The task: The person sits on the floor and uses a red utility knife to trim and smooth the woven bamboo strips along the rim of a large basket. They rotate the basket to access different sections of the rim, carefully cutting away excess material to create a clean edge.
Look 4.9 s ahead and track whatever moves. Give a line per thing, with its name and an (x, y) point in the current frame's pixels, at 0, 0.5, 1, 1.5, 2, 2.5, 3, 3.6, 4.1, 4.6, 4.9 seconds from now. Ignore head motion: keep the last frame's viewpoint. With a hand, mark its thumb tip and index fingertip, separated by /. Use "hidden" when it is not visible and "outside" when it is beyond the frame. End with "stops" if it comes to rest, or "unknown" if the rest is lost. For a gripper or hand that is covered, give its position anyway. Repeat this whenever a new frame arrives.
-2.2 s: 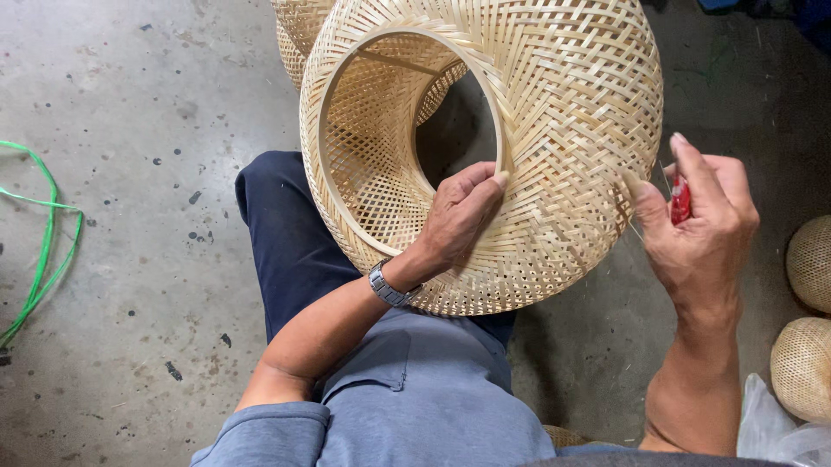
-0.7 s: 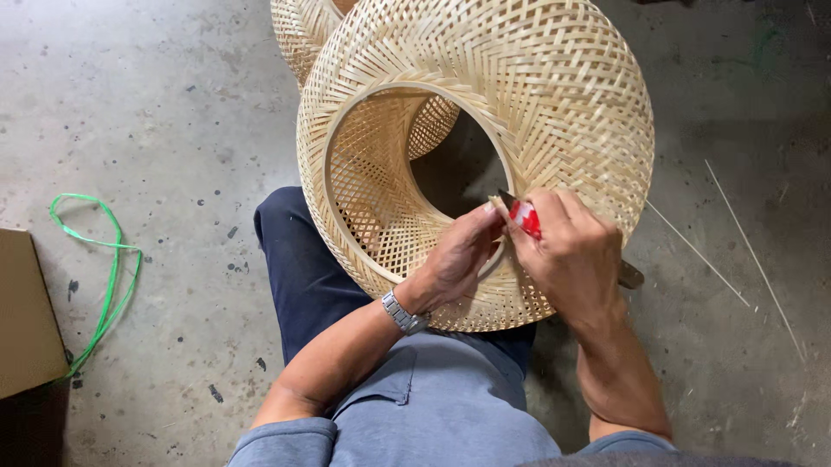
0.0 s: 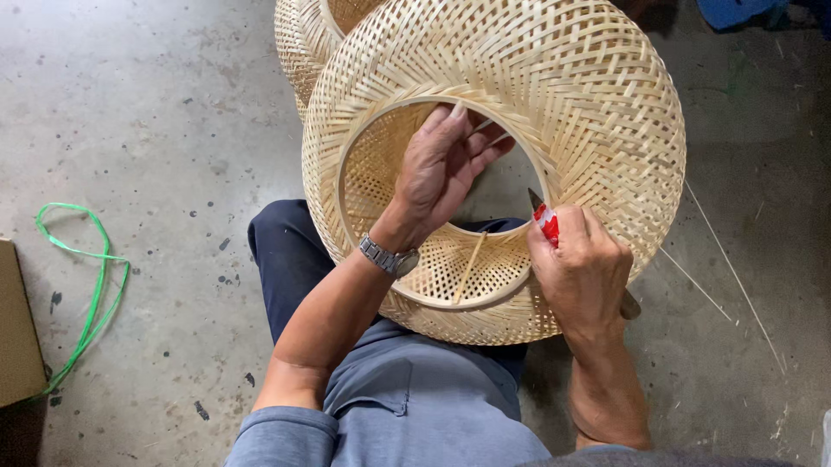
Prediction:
large woven bamboo basket: (493, 166) (477, 122) (488, 149) (459, 132) (473, 120) (478, 116) (481, 118) (477, 143) (471, 161) (462, 153) (458, 148)
red utility knife with wooden handle: (549, 227) (612, 263) (588, 284) (553, 284) (577, 225) (577, 178) (590, 173) (580, 240) (621, 264) (593, 268) (588, 278)
left hand: (454, 112)/(473, 109) (498, 123)/(521, 121) (507, 147)/(527, 147) (541, 191)/(544, 169) (543, 214)/(563, 190) (542, 208)/(543, 165) (487, 102)/(511, 92) (534, 134)/(548, 132) (522, 180)/(525, 161) (499, 151)/(504, 139) (473, 131)/(492, 151)
right hand: (531, 224)/(554, 229) (578, 236)/(609, 226) (553, 265)/(588, 231) (527, 281)/(570, 232) (546, 203)/(575, 191) (555, 170)/(579, 164) (570, 161)/(589, 165) (554, 221)/(574, 221) (644, 240)/(642, 194) (612, 251)/(601, 216) (605, 259)/(598, 225)

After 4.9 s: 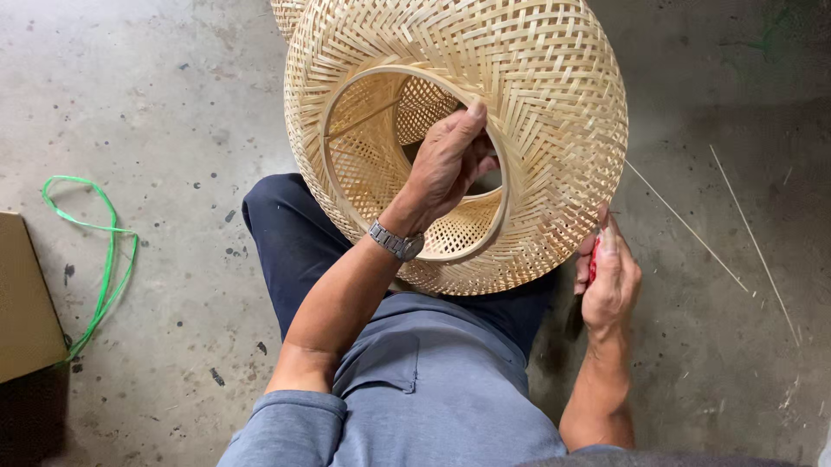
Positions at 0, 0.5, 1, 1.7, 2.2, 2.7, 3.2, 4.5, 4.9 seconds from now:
large woven bamboo basket: (457, 123) (473, 135) (462, 126) (460, 115) (446, 113) (444, 117) (460, 123) (478, 135) (473, 133)
red utility knife with wooden handle: (593, 261) (605, 289) (609, 258) (593, 201) (577, 198) (574, 201) (704, 173) (555, 191) (593, 172)
left hand: (472, 105)/(493, 126) (472, 112)/(494, 133) (500, 130)/(514, 122) (558, 179)/(558, 140) (566, 191)/(560, 149) (561, 188)/(554, 152) (559, 186)/(554, 150) (559, 201)/(560, 156) (557, 195)/(558, 155)
right hand: (612, 241)/(606, 204) (620, 247)/(630, 214) (601, 239)/(625, 203) (575, 214)/(586, 150) (562, 211)/(570, 141) (555, 202)/(551, 147) (689, 129)/(708, 71) (551, 208)/(541, 145) (552, 190)/(543, 135)

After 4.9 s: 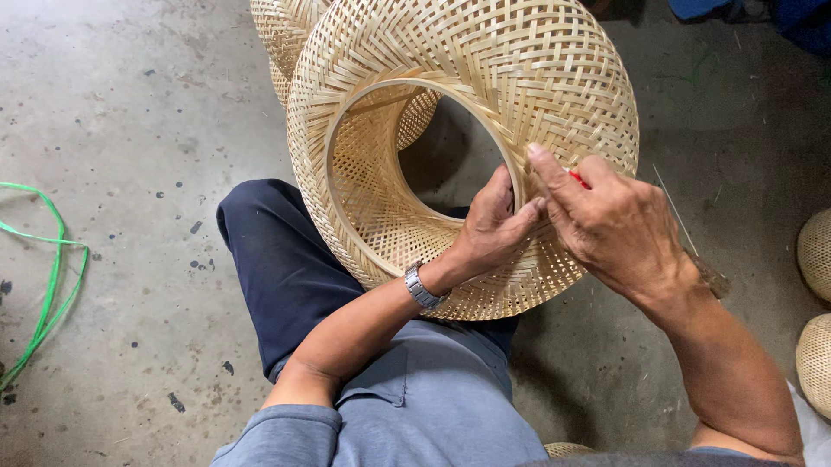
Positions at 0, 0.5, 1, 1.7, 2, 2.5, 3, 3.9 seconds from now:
red utility knife with wooden handle: (579, 182) (595, 176) (562, 192) (609, 156) (557, 197) (565, 190) (600, 156) (575, 226)
left hand: (542, 204)/(543, 167) (547, 202)/(543, 161) (543, 201)/(539, 161) (548, 204)/(544, 163) (546, 206)/(545, 162) (538, 209)/(540, 177) (541, 194)/(537, 159) (532, 233)/(542, 201)
right hand: (541, 198)/(534, 148) (587, 194)/(586, 127) (554, 211)/(550, 145) (598, 170)/(596, 108) (547, 218)/(545, 152) (539, 212)/(521, 165) (583, 172)/(593, 116) (573, 247)/(573, 203)

